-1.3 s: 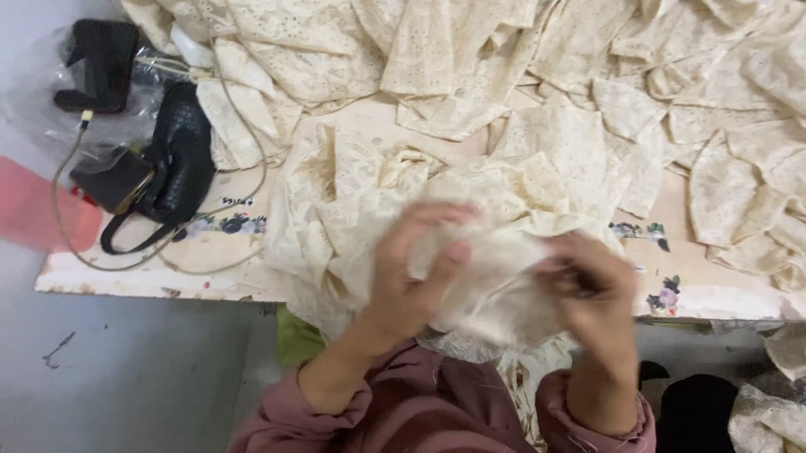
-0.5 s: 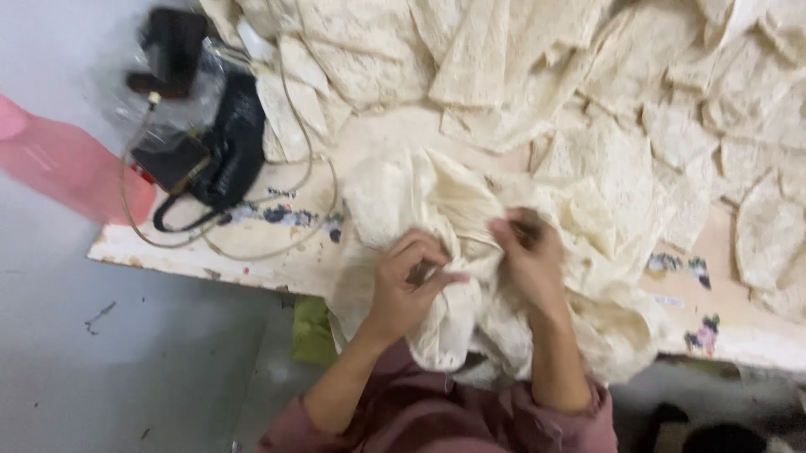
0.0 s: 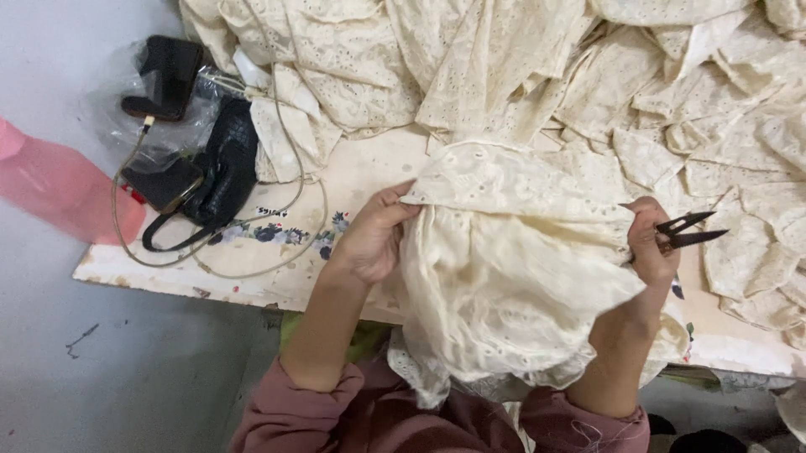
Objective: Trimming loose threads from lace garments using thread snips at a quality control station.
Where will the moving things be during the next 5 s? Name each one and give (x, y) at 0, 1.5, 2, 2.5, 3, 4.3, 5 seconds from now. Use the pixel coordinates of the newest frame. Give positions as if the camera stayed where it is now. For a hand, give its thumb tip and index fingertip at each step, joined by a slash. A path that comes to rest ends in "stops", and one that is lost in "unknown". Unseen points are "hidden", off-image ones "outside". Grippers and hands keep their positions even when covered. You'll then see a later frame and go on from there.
black thread snips: (686, 230) (629, 305) (710, 307) (684, 303) (671, 369) (633, 320) (584, 282)
cream eyelet lace garment: (510, 258) (512, 255) (532, 268) (532, 270) (529, 283) (529, 302) (528, 303)
left hand: (428, 207)/(437, 186) (385, 187)/(379, 186) (452, 235)/(455, 240) (487, 273)/(485, 278) (458, 290)/(493, 280) (555, 291)/(548, 308) (547, 295)/(576, 240)
right hand: (650, 211)/(629, 204) (609, 294)/(586, 294) (700, 289)/(647, 281) (656, 280)/(629, 290) (637, 340)/(611, 337) (607, 306)/(579, 294) (575, 281)/(563, 272)

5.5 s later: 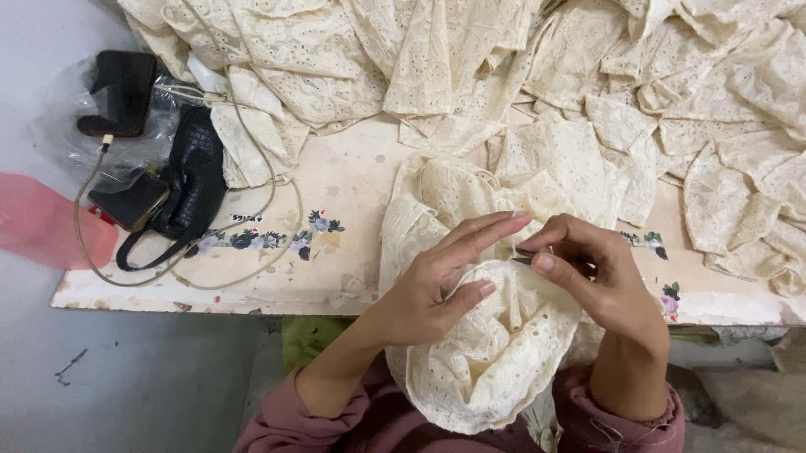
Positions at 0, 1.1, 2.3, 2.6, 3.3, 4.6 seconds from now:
black thread snips: (539, 258) (669, 271) (579, 140) (781, 112) (599, 296) (528, 277)
cream eyelet lace garment: (485, 289) (505, 230) (463, 189) (527, 71) (445, 217) (431, 239)
left hand: (498, 280)/(521, 218) (374, 207)/(387, 224) outside outside (372, 275)/(328, 238) (447, 287)/(439, 269)
right hand: (537, 257)/(524, 253) (630, 247)/(668, 252) (554, 170)/(564, 163) (760, 76)/outside (585, 258)/(579, 241) (486, 308)/(484, 291)

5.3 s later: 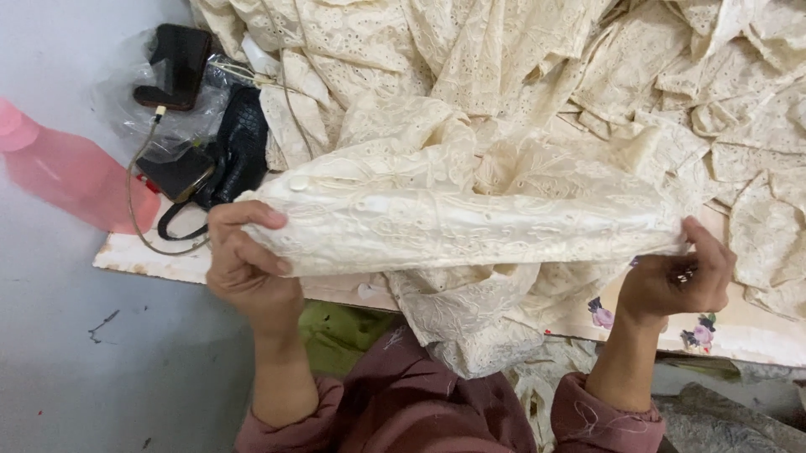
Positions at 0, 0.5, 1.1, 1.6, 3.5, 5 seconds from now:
black thread snips: (681, 273) (700, 282) (592, 248) (572, 223) (718, 320) (659, 330)
cream eyelet lace garment: (472, 220) (485, 228) (478, 218) (460, 224) (483, 240) (470, 235)
left hand: (284, 238)/(283, 271) (275, 175)/(278, 197) (461, 245)/(442, 244) (411, 214)/(373, 250) (566, 277)/(590, 223) (438, 347)/(438, 351)
right hand: (702, 243)/(689, 226) (656, 295)/(657, 275) (558, 236)/(560, 231) (572, 199)/(559, 193) (696, 339)/(715, 277) (644, 278)/(616, 285)

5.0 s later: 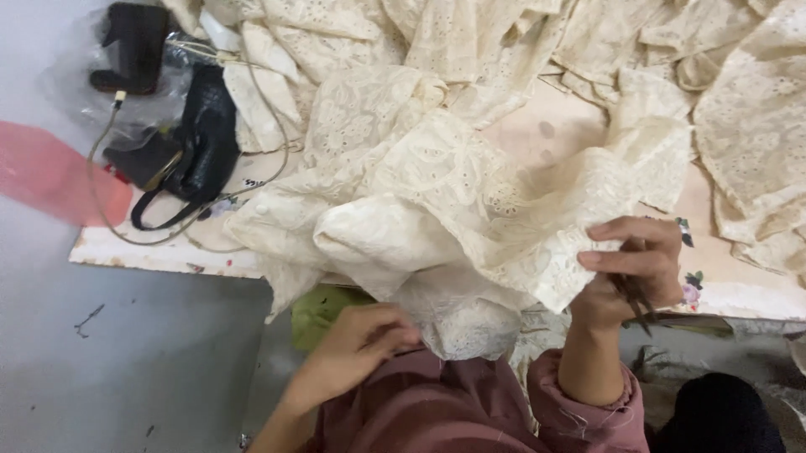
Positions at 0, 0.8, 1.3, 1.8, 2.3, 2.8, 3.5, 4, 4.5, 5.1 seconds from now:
black thread snips: (633, 299) (525, 383) (707, 372) (562, 272) (446, 192) (492, 195) (504, 204) (561, 227) (602, 214) (657, 262)
cream eyelet lace garment: (441, 214) (458, 226) (439, 223) (394, 222) (388, 223) (394, 204) (412, 213) (409, 225) (423, 227) (423, 230)
left hand: (415, 330)/(417, 334) (511, 268)/(534, 248) (452, 254)/(480, 250) (313, 230)/(317, 229) (401, 298)/(338, 251) (403, 229)/(410, 206) (385, 209)/(399, 210) (324, 211)/(313, 240) (322, 227)/(328, 254) (325, 213)/(317, 203)
right hand: (617, 247)/(590, 256) (496, 356)/(482, 353) (638, 317)/(650, 329) (727, 235)/(714, 230) (434, 198)/(427, 155) (467, 170)/(447, 155) (474, 201)/(475, 194) (522, 245)/(517, 231) (593, 189)/(584, 186) (621, 233)/(615, 239)

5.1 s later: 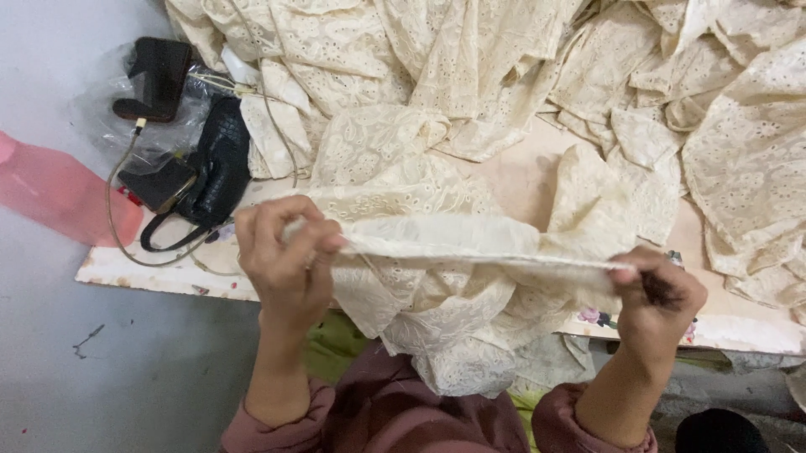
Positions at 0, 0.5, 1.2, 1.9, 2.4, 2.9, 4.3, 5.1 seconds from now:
black thread snips: (657, 289) (541, 292) (647, 302) (705, 330) (585, 292) (633, 269) (570, 301) (533, 295)
cream eyelet lace garment: (435, 252) (414, 240) (431, 252) (441, 259) (410, 245) (426, 253) (401, 243) (399, 245)
left hand: (345, 233)/(336, 224) (481, 296)/(477, 268) (360, 248)/(336, 274) (326, 207)/(311, 228) (500, 280)/(513, 265) (410, 227)/(395, 242) (495, 282)/(502, 276) (495, 288)/(506, 284)
right hand: (623, 261)/(617, 266) (496, 294)/(495, 281) (626, 261)/(624, 265) (657, 321)/(650, 312) (530, 290)/(535, 275) (584, 258)/(592, 253) (563, 305)/(588, 290) (521, 304)/(536, 289)

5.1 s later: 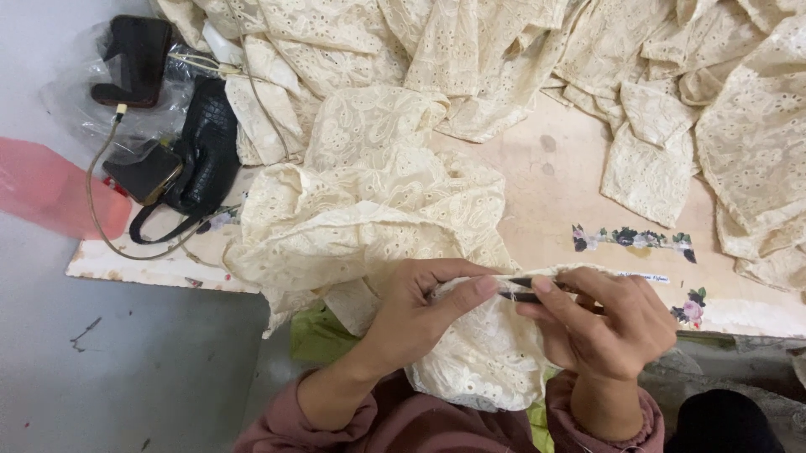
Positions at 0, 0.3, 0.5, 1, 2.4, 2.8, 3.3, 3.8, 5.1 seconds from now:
black thread snips: (534, 291) (537, 289) (533, 291) (533, 293) (589, 313) (610, 278) (546, 287) (584, 281) (569, 326)
cream eyelet lace garment: (390, 239) (388, 239) (387, 240) (387, 241) (401, 246) (406, 256) (397, 249) (393, 243) (391, 238)
left hand: (493, 284)/(505, 279) (491, 285)/(503, 278) (491, 285)/(504, 279) (492, 283)/(503, 282) (468, 277)/(471, 252) (403, 237)/(391, 277) (455, 264)/(474, 257) (478, 285)/(470, 278) (460, 295)/(467, 299)
right hand: (520, 301)/(537, 284) (521, 303)/(538, 280) (517, 301)/(534, 286) (526, 298)/(531, 293) (540, 295)/(547, 296) (579, 273)/(575, 270) (508, 291)/(505, 269) (529, 259)/(520, 255) (553, 326)/(547, 317)

